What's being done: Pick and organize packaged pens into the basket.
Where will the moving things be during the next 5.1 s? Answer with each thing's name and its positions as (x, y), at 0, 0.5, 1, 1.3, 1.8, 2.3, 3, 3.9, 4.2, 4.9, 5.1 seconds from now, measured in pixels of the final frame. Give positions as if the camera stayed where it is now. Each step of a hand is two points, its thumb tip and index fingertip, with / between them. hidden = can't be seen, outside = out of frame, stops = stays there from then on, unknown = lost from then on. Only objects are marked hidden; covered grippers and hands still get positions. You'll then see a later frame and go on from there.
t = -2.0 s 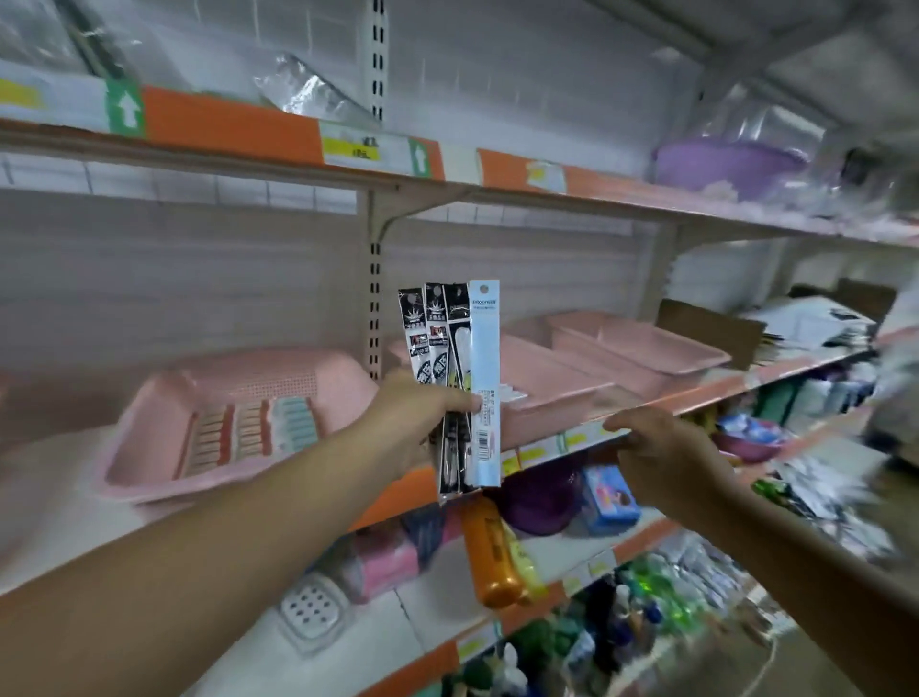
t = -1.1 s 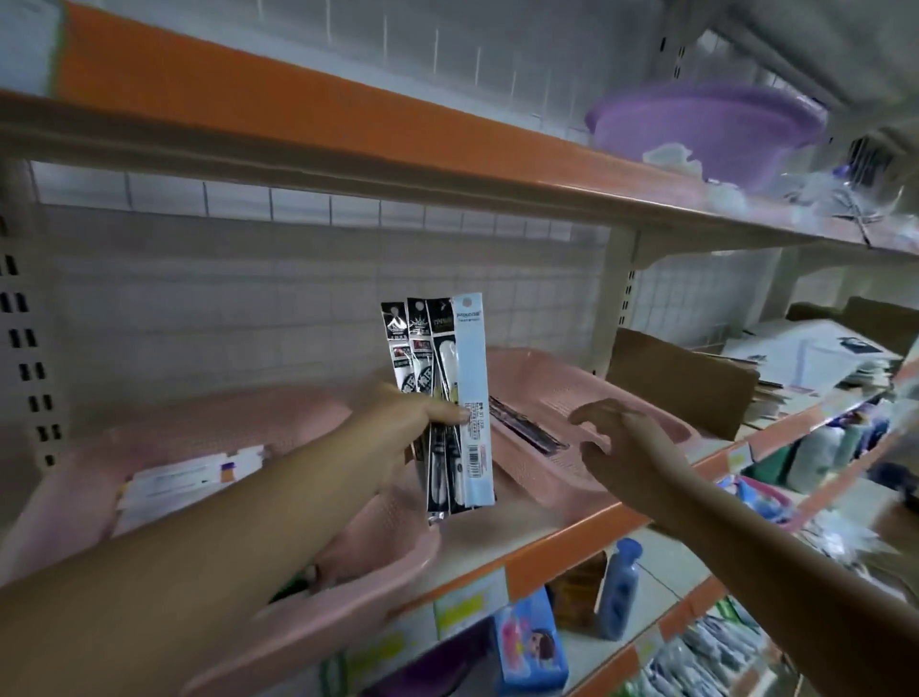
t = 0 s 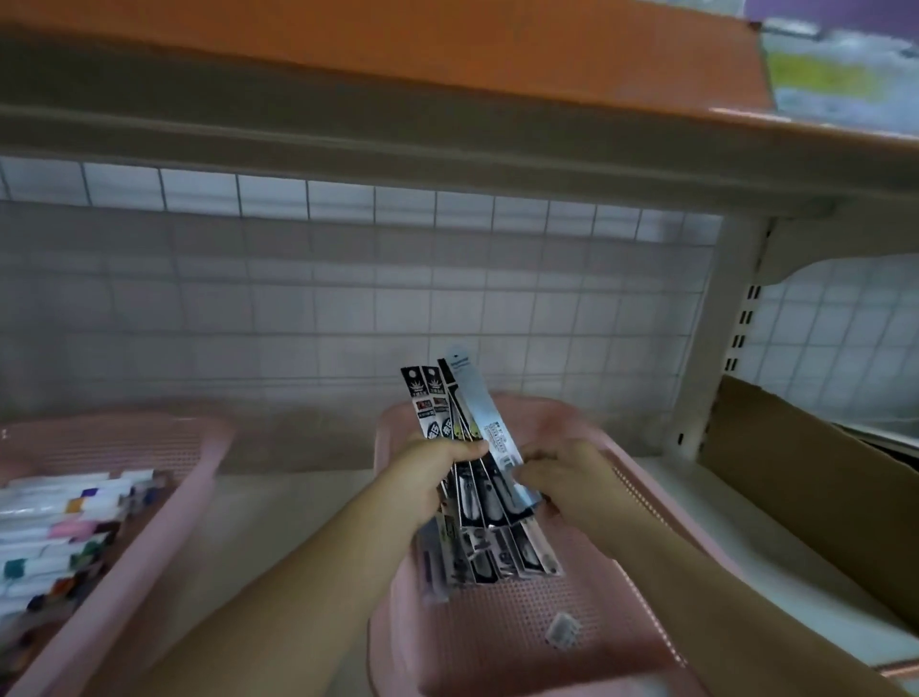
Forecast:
light blue pen packet: (490, 424) (522, 429) (545, 494) (541, 452) (514, 455) (544, 508) (554, 546) stops
black pen packets with green 0.5 label: (467, 435) (475, 432) (466, 433) (472, 432) (476, 437) (455, 443) (460, 443) (505, 422) (508, 425) (558, 507) (562, 510)
black pen packet: hidden (499, 445) (496, 445) (500, 446) (502, 463) (540, 528) (538, 554) (538, 554) (538, 554) hidden hidden
black and white pen packets: (434, 427) (433, 428) (423, 430) (435, 428) (445, 437) (424, 440) (428, 441) (457, 427) (451, 437) (459, 471) (461, 473)
left hand: (500, 443)/(457, 436) (489, 445)/(465, 431) (498, 441)/(458, 421) (498, 443)/(459, 429) (505, 443)/(446, 432) (478, 442)/(420, 433) (481, 445)/(426, 431) (500, 442)/(467, 434) (502, 443)/(457, 441) (498, 458)/(435, 444) (497, 458)/(439, 443)
right hand: (512, 474)/(506, 476) (532, 462)/(518, 435) (513, 460)/(494, 445) (509, 476)/(507, 446) (510, 473)/(505, 481) (552, 510)/(564, 520) (565, 525)/(553, 522) (490, 479)/(492, 488) (492, 479)/(488, 475) (585, 518)/(583, 494) (591, 521)/(582, 501)

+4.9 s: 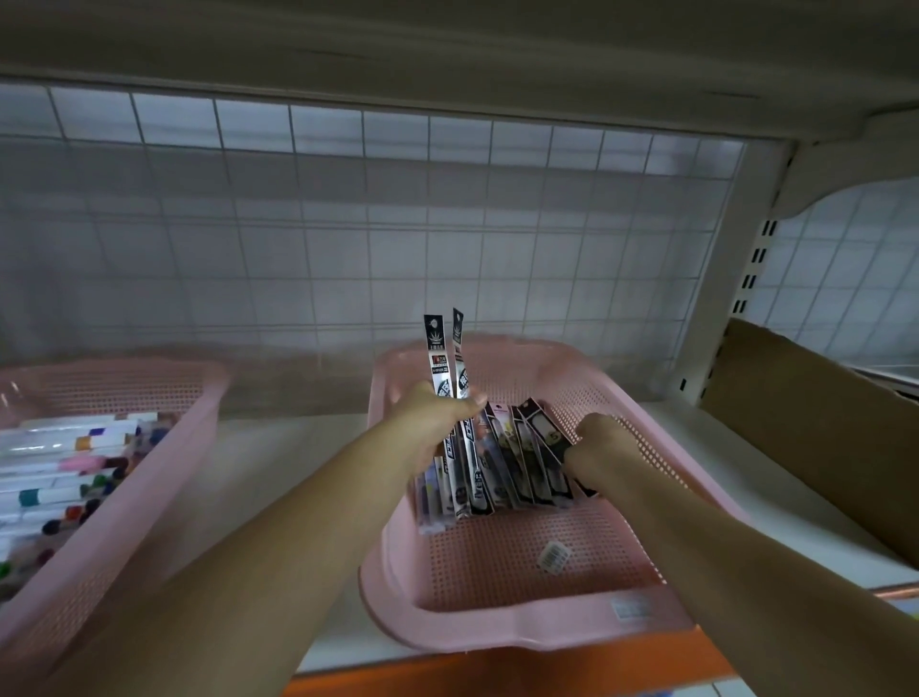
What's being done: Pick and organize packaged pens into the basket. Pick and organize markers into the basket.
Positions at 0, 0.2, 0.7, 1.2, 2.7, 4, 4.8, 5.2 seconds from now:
black and white pen packets: (452, 407) (455, 409) (452, 405) (466, 385) (566, 484) hidden hidden hidden
left hand: (493, 395)/(432, 385) (492, 396)/(436, 385) (485, 387)/(436, 383) (506, 366)/(506, 383) (432, 386)/(439, 370) outside outside outside
right hand: (581, 456)/(580, 435) (587, 459)/(578, 440) (570, 445)/(564, 425) (472, 450)/(490, 473) (484, 397)/(470, 373) outside outside outside

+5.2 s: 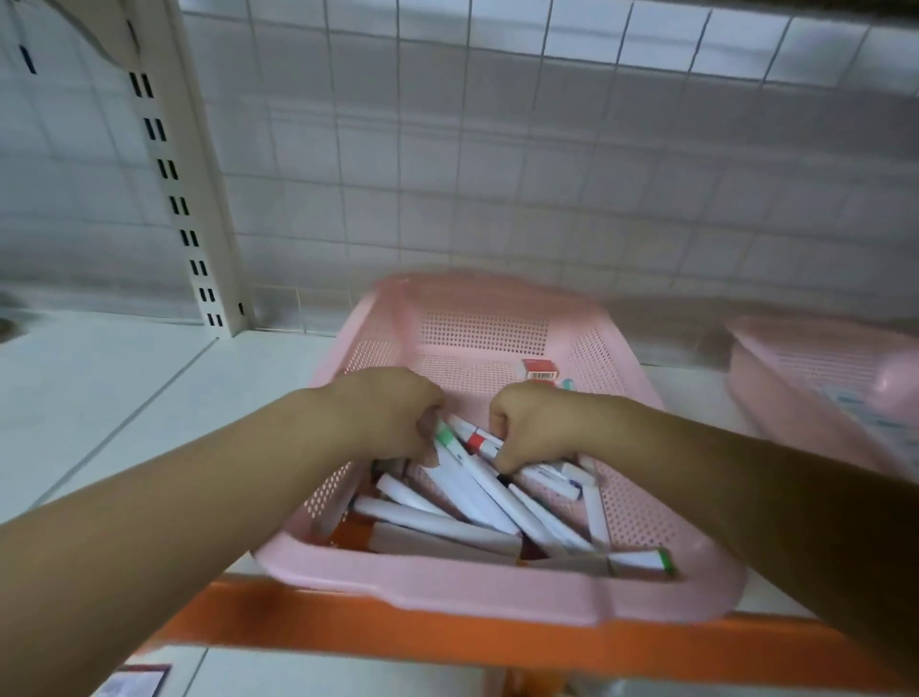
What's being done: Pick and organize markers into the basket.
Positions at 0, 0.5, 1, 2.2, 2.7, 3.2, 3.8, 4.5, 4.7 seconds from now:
white marker with purple end: (513, 454) (484, 354) (390, 334) (423, 326) (408, 353) (441, 363) (410, 333) (453, 384) (443, 364)
white marker with red band: (514, 466) (514, 466) (488, 441) (410, 326) (398, 345) (424, 362) (398, 335) (441, 375) (429, 360)
white marker with light green band: (492, 486) (492, 486) (492, 486) (492, 490) (479, 482) (460, 389) (426, 353) (466, 416) (456, 386)
white marker with black band: (544, 514) (544, 514) (544, 514) (544, 514) (544, 514) (544, 514) (547, 496) (492, 380) (479, 353)
left hand: (430, 444)/(429, 421) (483, 319)/(488, 328) (409, 285)/(415, 297) (424, 280)/(437, 271) (428, 308)/(432, 301) (467, 327)/(474, 329) (427, 292)/(436, 289) (495, 369)/(507, 355) (483, 349)/(486, 329)
right hand: (499, 466)/(504, 452) (470, 357)/(467, 360) (500, 453)/(507, 444) (439, 467)/(461, 454) (447, 457)/(475, 455) (452, 364)/(458, 377) (475, 470)/(502, 457) (487, 314)/(477, 317) (510, 295)/(497, 303)

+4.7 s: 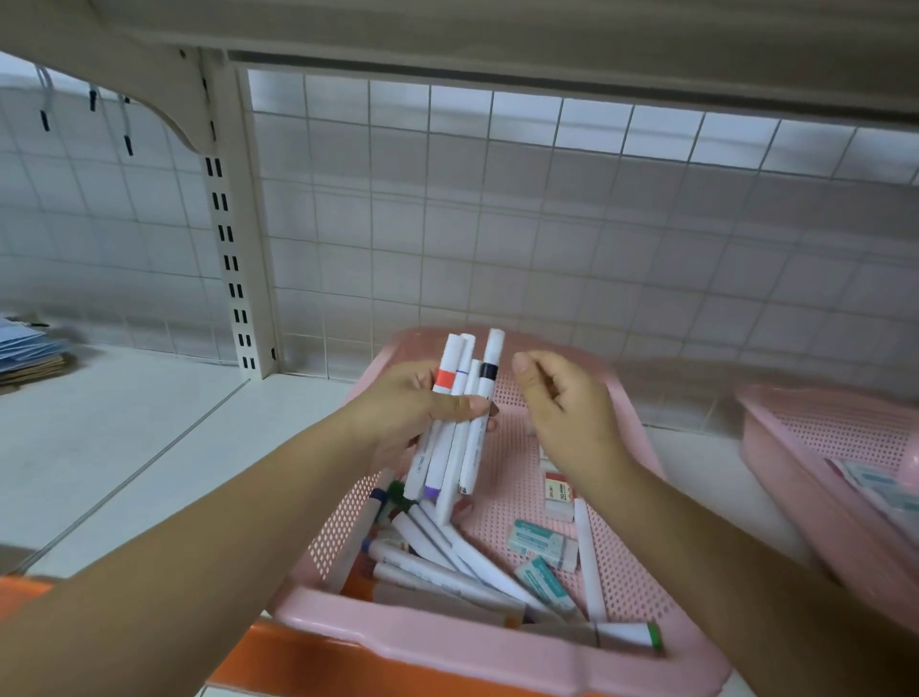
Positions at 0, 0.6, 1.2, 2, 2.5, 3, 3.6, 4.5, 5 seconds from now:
white marker with purple end: (449, 418) (529, 368) outside outside outside outside outside outside outside
white marker with red band: (434, 415) (499, 367) outside outside outside outside outside outside outside
white marker with light green band: (458, 441) (585, 407) outside outside outside outside outside hidden hidden
white marker with black band: (481, 411) (668, 380) outside outside outside outside outside hidden hidden
left hand: (488, 407)/(491, 387) (610, 359)/(608, 347) outside outside outside outside outside outside outside
right hand: (515, 357)/(504, 363) (674, 394)/(646, 354) unknown

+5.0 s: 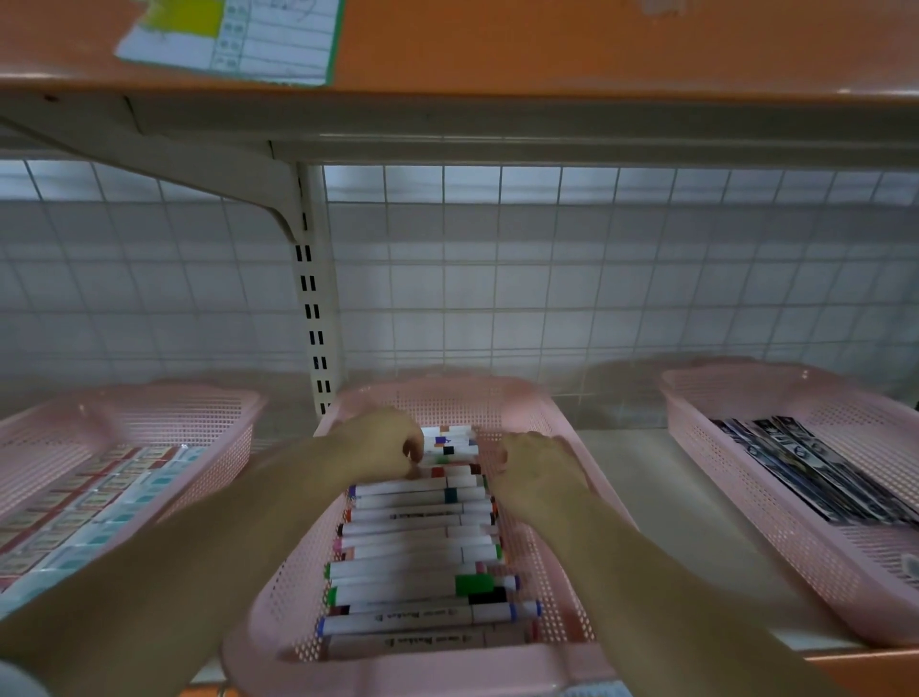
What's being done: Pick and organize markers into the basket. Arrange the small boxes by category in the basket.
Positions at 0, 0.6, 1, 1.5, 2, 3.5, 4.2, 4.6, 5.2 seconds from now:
left hand: (423, 467)/(425, 455) (323, 406)/(344, 373) outside outside outside outside outside outside outside
right hand: (500, 465)/(494, 467) (443, 457)/(428, 417) (31, 437)/(41, 390) outside outside outside outside outside outside

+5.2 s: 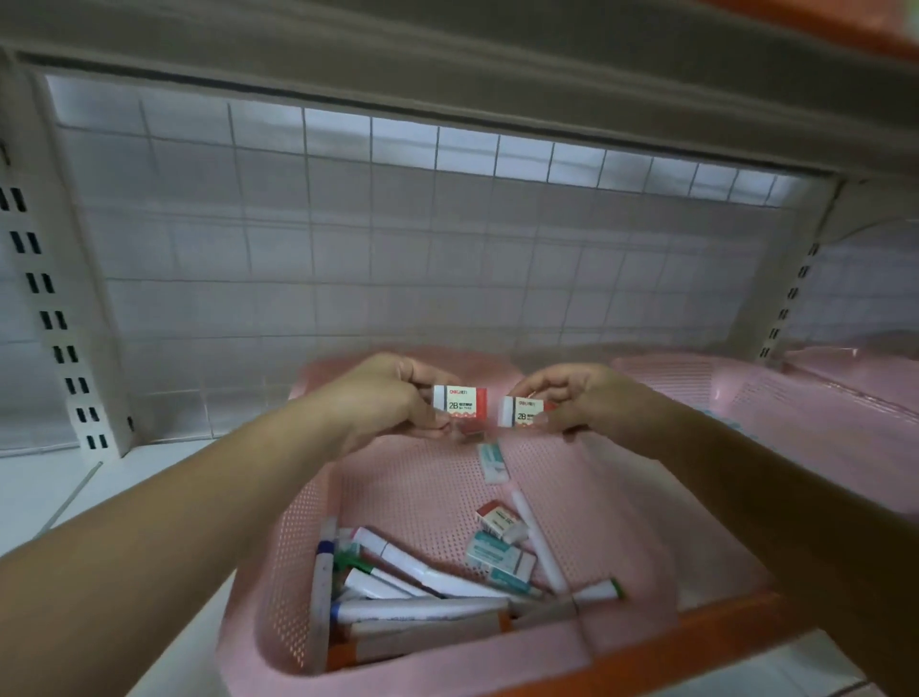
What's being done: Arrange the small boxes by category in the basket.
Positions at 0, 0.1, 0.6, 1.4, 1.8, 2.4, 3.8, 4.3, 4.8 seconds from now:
small red and white eraser box: (459, 401) (491, 385) (688, 347) (762, 478) (754, 496) (766, 505) (773, 508) (773, 508) hidden
small red and white eraser box: (524, 412) (554, 401) (719, 372) (753, 465) (756, 467) (778, 487) (791, 504) (791, 504) hidden
left hand: (437, 430)/(470, 395) (467, 414)/(501, 378) (660, 374)/(696, 337) (754, 477)/(749, 466) (733, 484)/(726, 482) (735, 499)/(743, 491) (764, 450)/(741, 427) (516, 428)/(512, 355) (386, 503)/(405, 438)
right hand: (533, 422)/(512, 403) (564, 412)/(544, 390) (739, 380)/(719, 365) (779, 462)/(751, 459) (773, 464)/(762, 460) (793, 503)/(771, 476) (763, 457)/(736, 438) (604, 407)/(564, 361) (497, 527)/(453, 512)

